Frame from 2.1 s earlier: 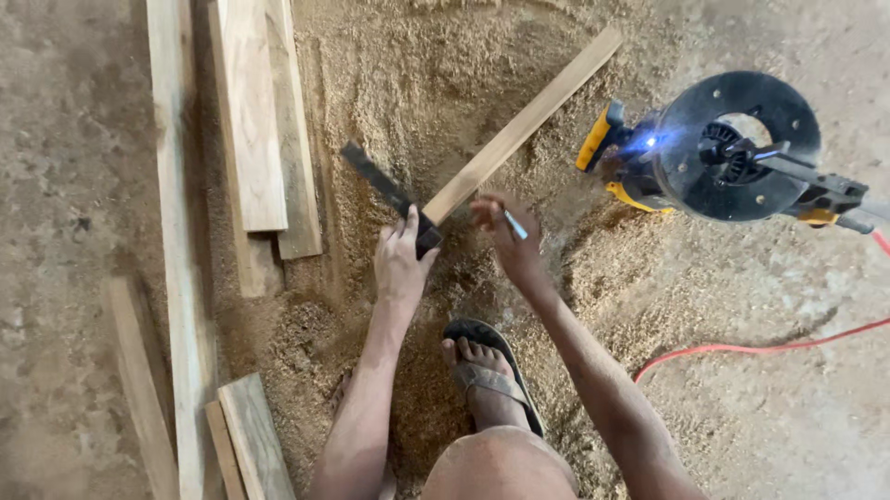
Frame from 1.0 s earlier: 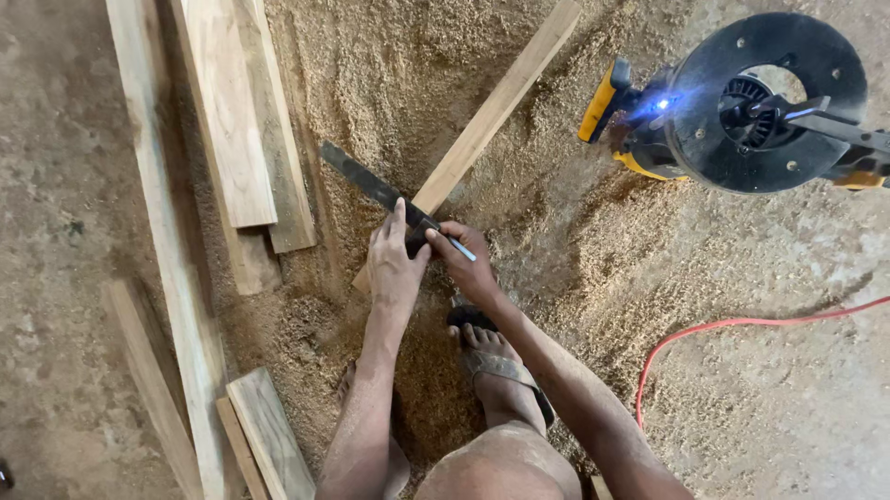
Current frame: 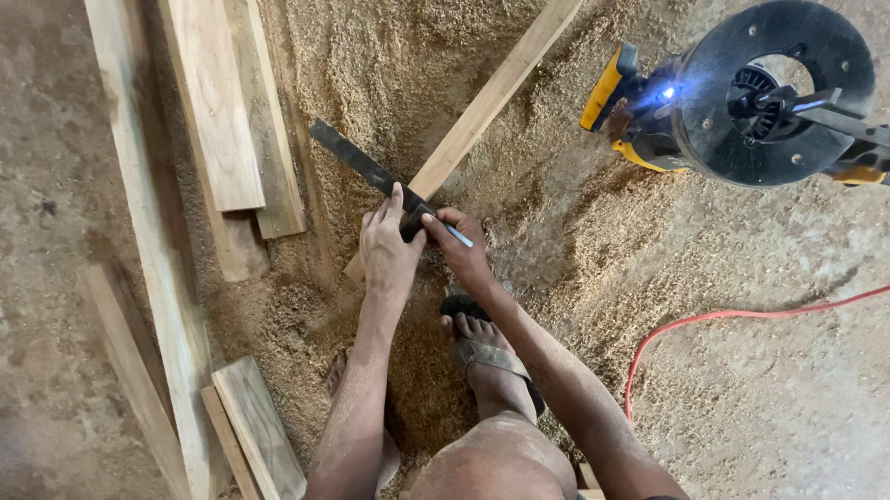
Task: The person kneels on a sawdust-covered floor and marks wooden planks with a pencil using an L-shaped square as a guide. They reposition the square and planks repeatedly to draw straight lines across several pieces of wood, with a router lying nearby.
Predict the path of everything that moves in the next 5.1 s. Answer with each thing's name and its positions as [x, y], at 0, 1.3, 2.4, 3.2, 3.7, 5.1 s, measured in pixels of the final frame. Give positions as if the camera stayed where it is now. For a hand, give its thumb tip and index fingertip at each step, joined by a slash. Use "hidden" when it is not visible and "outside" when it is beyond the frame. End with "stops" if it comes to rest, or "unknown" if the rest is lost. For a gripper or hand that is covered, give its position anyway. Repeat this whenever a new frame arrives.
black L-shaped try square: [371, 171] [369, 166] [369, 167] [370, 168] [369, 169] [377, 191]
light blue pencil: [455, 232] [450, 191] [459, 193] [471, 201] [462, 227] [461, 256]
left hand: [424, 236]/[391, 184] [430, 229]/[395, 183] [431, 231]/[396, 183] [426, 231]/[395, 184] [427, 233]/[396, 185] [411, 269]/[366, 211]
right hand: [426, 216]/[423, 230] [421, 185]/[422, 181] [430, 188]/[429, 185] [444, 200]/[444, 201] [429, 215]/[427, 222] [429, 241]/[422, 248]

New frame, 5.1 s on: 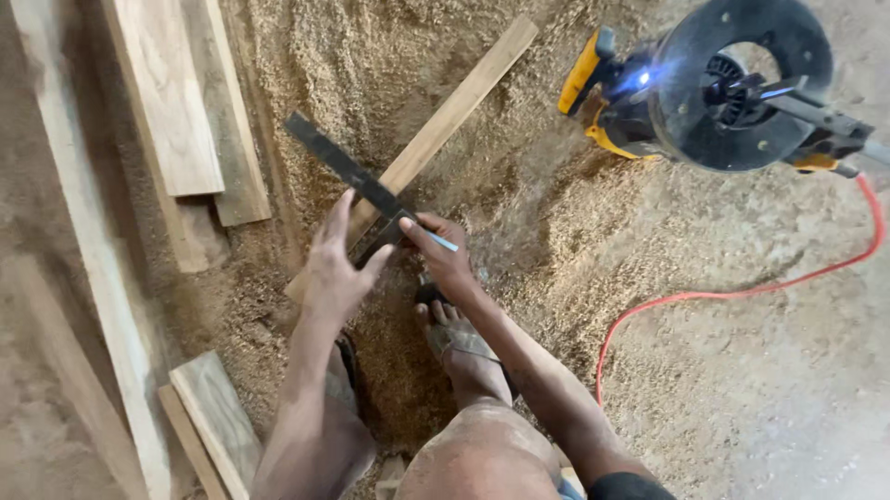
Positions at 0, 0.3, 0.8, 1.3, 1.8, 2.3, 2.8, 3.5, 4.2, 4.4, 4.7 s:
black L-shaped try square: [352, 172] [355, 162] [346, 157] [345, 156] [343, 154] [343, 152] [343, 152] [342, 151] [345, 152] stops
light blue pencil: [439, 239] [440, 232] [431, 226] [428, 225] [457, 197] [427, 176] [457, 199] [429, 174] [470, 203] [450, 220] [443, 218]
left hand: [388, 253]/[341, 193] [408, 238]/[364, 170] [400, 227]/[362, 169] [402, 220]/[362, 168] [404, 222]/[363, 168] [403, 219]/[364, 166] [406, 219]/[361, 165] [406, 221]/[365, 165] [407, 220]/[363, 166] [407, 219]/[363, 166] [416, 227]/[353, 165]
right hand: [407, 224]/[399, 232] [405, 215]/[400, 223] [399, 207]/[395, 221] [397, 205]/[392, 217] [429, 188]/[423, 180] [401, 178]/[400, 169] [427, 196]/[428, 195] [403, 174]/[402, 169] [441, 197]/[435, 193] [425, 206]/[416, 202] [414, 198]/[408, 196]

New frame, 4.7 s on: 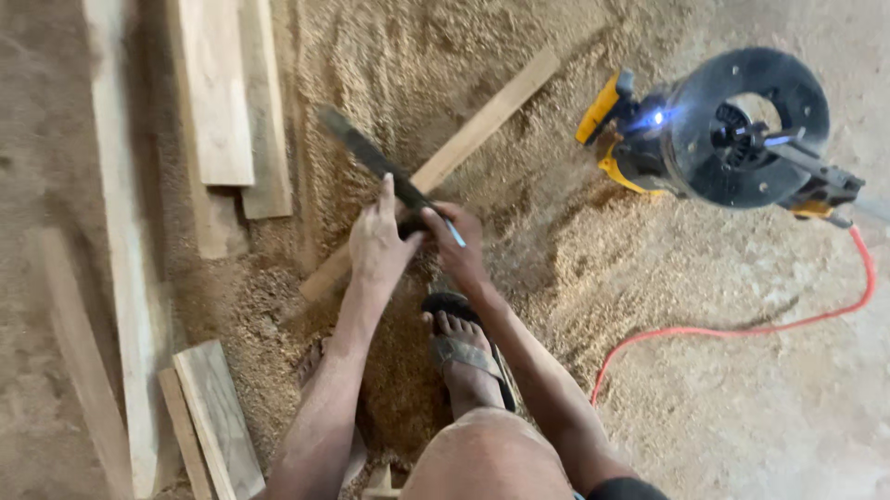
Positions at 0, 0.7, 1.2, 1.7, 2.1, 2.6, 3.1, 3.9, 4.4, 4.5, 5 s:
black L-shaped try square: [375, 161] [474, 127] [416, 156] [389, 170] [357, 216] [382, 171] stops
light blue pencil: [453, 232] [541, 217] [492, 231] [456, 244] [444, 273] [448, 245] [445, 246] [447, 244] stops
narrow light wooden strip: [432, 172] [432, 172] [430, 176] [411, 202] stops
left hand: [427, 238]/[376, 174] [307, 257]/[249, 209] [349, 265]/[349, 231] [370, 280]/[341, 219] [384, 293]/[335, 206] [419, 253]/[383, 180] [413, 246]/[393, 185] stops
right hand: [428, 210]/[423, 208] [517, 191]/[508, 192] [466, 210]/[457, 211] [432, 224]/[423, 222] [414, 259]/[410, 262] [421, 228]/[416, 231] stops

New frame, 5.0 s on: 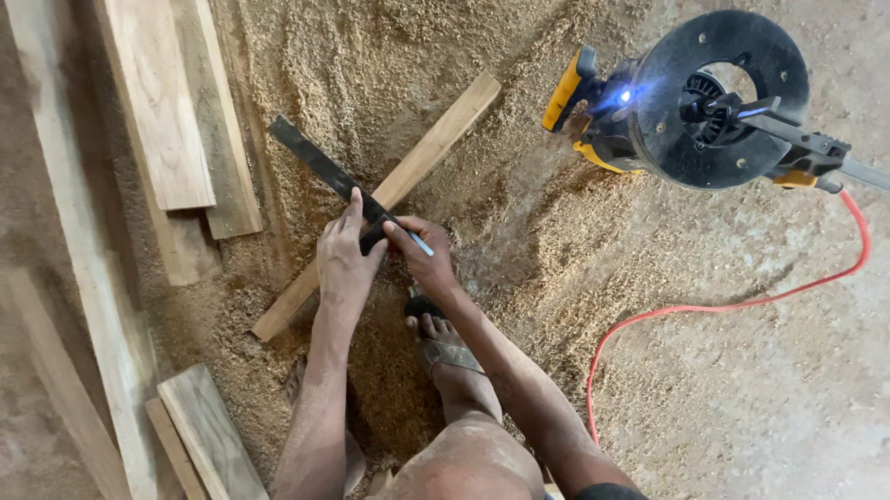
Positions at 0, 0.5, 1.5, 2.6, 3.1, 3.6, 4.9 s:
black L-shaped try square: [332, 175] [333, 174] [332, 173] [335, 170] [333, 170] [335, 171] [364, 149]
light blue pencil: [420, 242] [420, 242] [429, 222] [443, 215] [422, 195] [448, 219] [446, 218]
left hand: [385, 245]/[351, 187] [386, 244]/[352, 186] [394, 241]/[353, 186] [398, 238]/[355, 184] [397, 239]/[354, 185] [399, 239]/[355, 186] [421, 230]/[376, 161]
right hand: [389, 226]/[382, 228] [388, 225]/[380, 228] [414, 212]/[406, 198] [417, 213]/[415, 212] [398, 194]/[391, 188] [421, 213]/[415, 210] [419, 199]/[411, 205]

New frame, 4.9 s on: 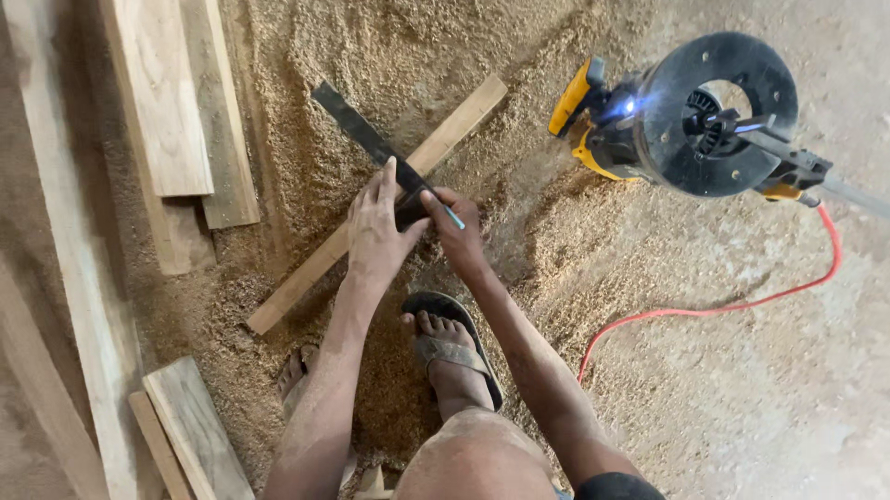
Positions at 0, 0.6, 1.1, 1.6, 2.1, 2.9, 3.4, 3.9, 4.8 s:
black L-shaped try square: [374, 143] [373, 136] [372, 133] [375, 135] [375, 133] [371, 131] [370, 130] [371, 130] [459, 117]
light blue pencil: [451, 214] [447, 205] [448, 204] [447, 204] [456, 175] [461, 178] [459, 159] [466, 178] [536, 237]
left hand: [425, 225]/[386, 155] [424, 210]/[392, 149] [422, 207]/[393, 149] [424, 206]/[396, 149] [424, 205]/[395, 149] [422, 208]/[392, 149] [422, 205]/[391, 147] [422, 205]/[391, 150] [209, 153]/[200, 132]
right hand: [425, 195]/[416, 200] [423, 185]/[416, 198] [421, 185]/[414, 197] [429, 180]/[418, 197] [439, 166]/[435, 159] [442, 172]/[437, 173] [440, 159]/[438, 156] [444, 171]/[441, 170] [509, 198]/[497, 206]

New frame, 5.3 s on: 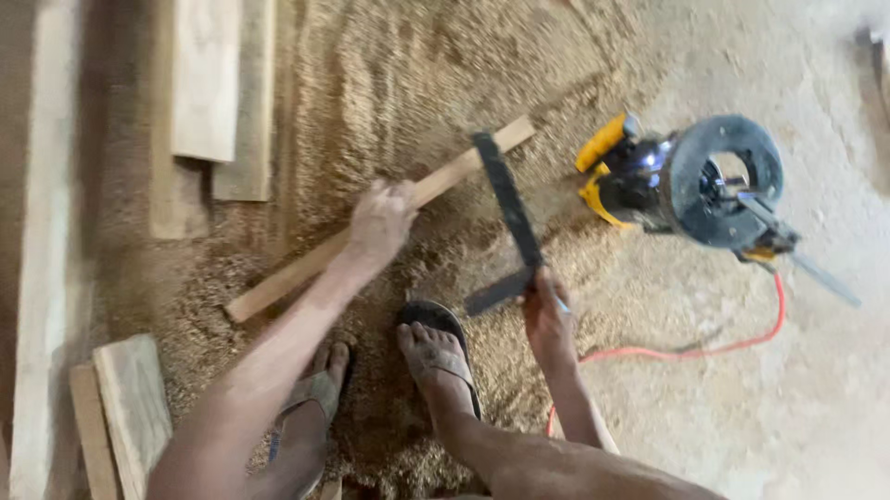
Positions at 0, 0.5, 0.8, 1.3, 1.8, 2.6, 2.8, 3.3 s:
black L-shaped try square: [509, 203] [500, 207] [505, 216] [423, 171] [418, 158] stops
light blue pencil: [560, 303] [547, 314] [553, 321] [465, 264] [458, 249] stops
narrow light wooden strip: [384, 218] [350, 242] stops
left hand: [412, 210]/[408, 199] [452, 225]/[430, 193] [429, 167]/[425, 171] [441, 253]/[427, 181] [434, 243]/[432, 177] stops
right hand: [547, 273]/[536, 279] [531, 286]/[519, 291] [540, 289]/[526, 295] [448, 239]/[431, 243] [446, 225]/[429, 236] stops

